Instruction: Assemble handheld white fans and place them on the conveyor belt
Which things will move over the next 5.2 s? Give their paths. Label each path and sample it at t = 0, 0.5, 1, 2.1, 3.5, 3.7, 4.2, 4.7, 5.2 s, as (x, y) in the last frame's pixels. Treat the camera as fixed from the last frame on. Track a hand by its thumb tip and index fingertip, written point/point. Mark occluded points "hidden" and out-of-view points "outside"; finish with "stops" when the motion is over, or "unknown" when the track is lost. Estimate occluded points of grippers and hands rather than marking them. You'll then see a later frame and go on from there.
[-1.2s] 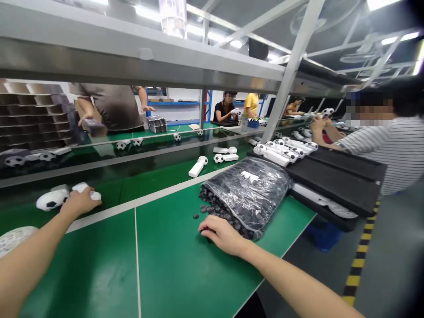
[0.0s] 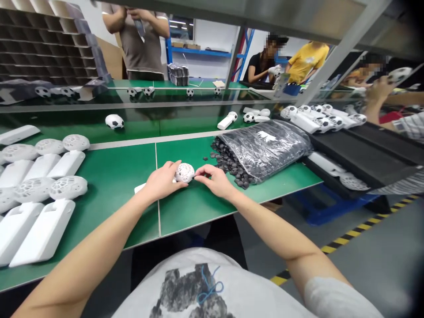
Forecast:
white soccer-ball handheld fan: (169, 179) (167, 177) (170, 175) (164, 164) (176, 160) (174, 160) (172, 160) (177, 161) (178, 164)
small black pentagon piece: (194, 178) (185, 179) (184, 177) (172, 174) (171, 177) (169, 178) (165, 176) (164, 174) (162, 173)
small black pentagon piece: hidden hidden (201, 157) (186, 172) hidden hidden hidden hidden hidden
small black pentagon piece: hidden hidden hidden hidden (193, 174) (193, 174) (193, 174) (186, 172) (181, 171)
left hand: (188, 183)/(182, 161) (188, 182)/(184, 162) (182, 180)/(180, 162) (186, 177)/(181, 162) (185, 181)/(185, 167) (181, 181)/(182, 165) (176, 181)/(179, 164) stops
right hand: (196, 177)/(196, 177) (187, 180)/(190, 177) (199, 161)/(199, 159) (185, 174)/(188, 169) (199, 172)/(202, 173) (200, 170)/(198, 168) (194, 173)/(192, 172) (189, 174)/(185, 175) (184, 174)/(182, 177)

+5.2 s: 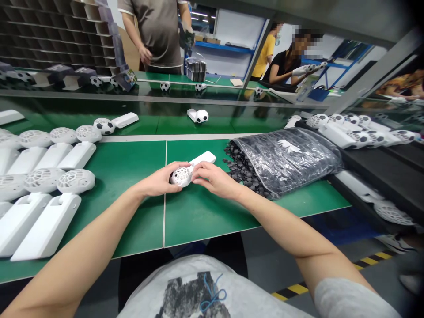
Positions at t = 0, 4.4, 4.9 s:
white soccer-ball handheld fan: (191, 170) (199, 119) (199, 119)

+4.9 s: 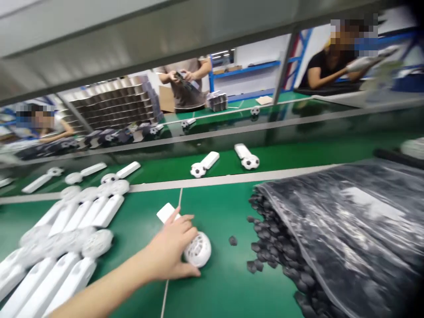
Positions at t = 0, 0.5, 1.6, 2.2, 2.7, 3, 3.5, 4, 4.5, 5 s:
white soccer-ball handheld fan: (185, 237) (176, 241) (182, 238) (184, 241) (181, 240) (178, 239) (180, 234) stops
small black pentagon piece: (233, 240) (233, 240) (199, 256) (199, 251) (198, 244) (194, 247) (191, 246) (189, 245) (185, 245) (185, 246)
small black pentagon piece: hidden hidden hidden hidden hidden hidden (236, 213) (209, 259) (196, 257) (197, 255)
left hand: (198, 278)/(197, 241) (203, 259)/(191, 230) (202, 251)/(200, 215) (203, 255)/(202, 221) (194, 248)/(200, 220) (189, 246)/(199, 220) (184, 240)/(200, 219) (185, 244)/(202, 221) (203, 265)/(201, 224) (202, 265)/(201, 225)

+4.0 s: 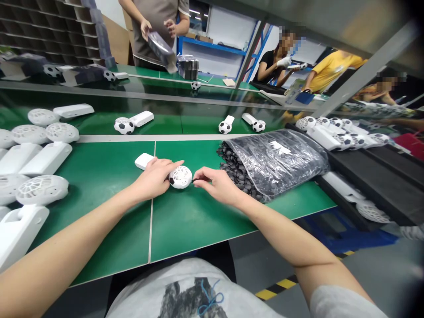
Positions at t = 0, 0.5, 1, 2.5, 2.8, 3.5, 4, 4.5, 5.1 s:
white soccer-ball handheld fan: (166, 171) (161, 169) (165, 167) (174, 170) (173, 172) (173, 172) (171, 170) (171, 163) (197, 118)
white soccer-ball handheld fan: (60, 113) (60, 113) (60, 113) (60, 113) (60, 113) (60, 113) (60, 113) (60, 113) (156, 111)
small black pentagon piece: (194, 181) (183, 181) (183, 181) (174, 183) (171, 184) (168, 186) hidden hidden hidden
left hand: (169, 179)/(183, 163) (188, 187)/(182, 165) (187, 187)/(182, 165) (182, 192)/(183, 169) (185, 191)/(184, 169) (178, 192)/(187, 171) (184, 192)/(187, 174) (180, 192)/(188, 180) (175, 117)/(170, 103)
right hand: (195, 182)/(193, 183) (184, 182)/(186, 183) (185, 183)/(185, 170) (219, 175)/(218, 174) (221, 174)/(216, 176) (188, 188)/(186, 187) (184, 188)/(185, 188) (180, 190)/(188, 186) (232, 182)/(230, 181)

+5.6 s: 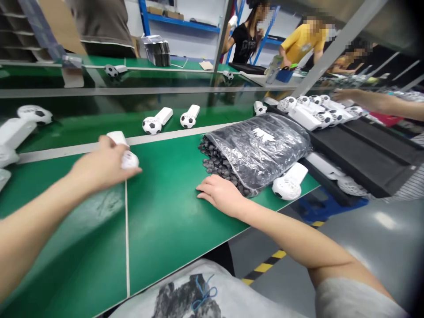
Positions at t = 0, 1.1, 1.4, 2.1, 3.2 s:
white soccer-ball handheld fan: (124, 152) (133, 214) (134, 212) (139, 200) (124, 195)
small black pentagon piece: hidden (172, 200) (170, 197) (167, 195) (153, 196)
left hand: (140, 168)/(127, 151) (175, 204)/(171, 175) (174, 199)/(170, 175) (159, 195)/(169, 173) (170, 199)/(165, 175)
right hand: (199, 195)/(199, 192) (174, 199)/(173, 201) (174, 194)/(175, 188) (204, 161)/(207, 161) (168, 197)/(173, 196)

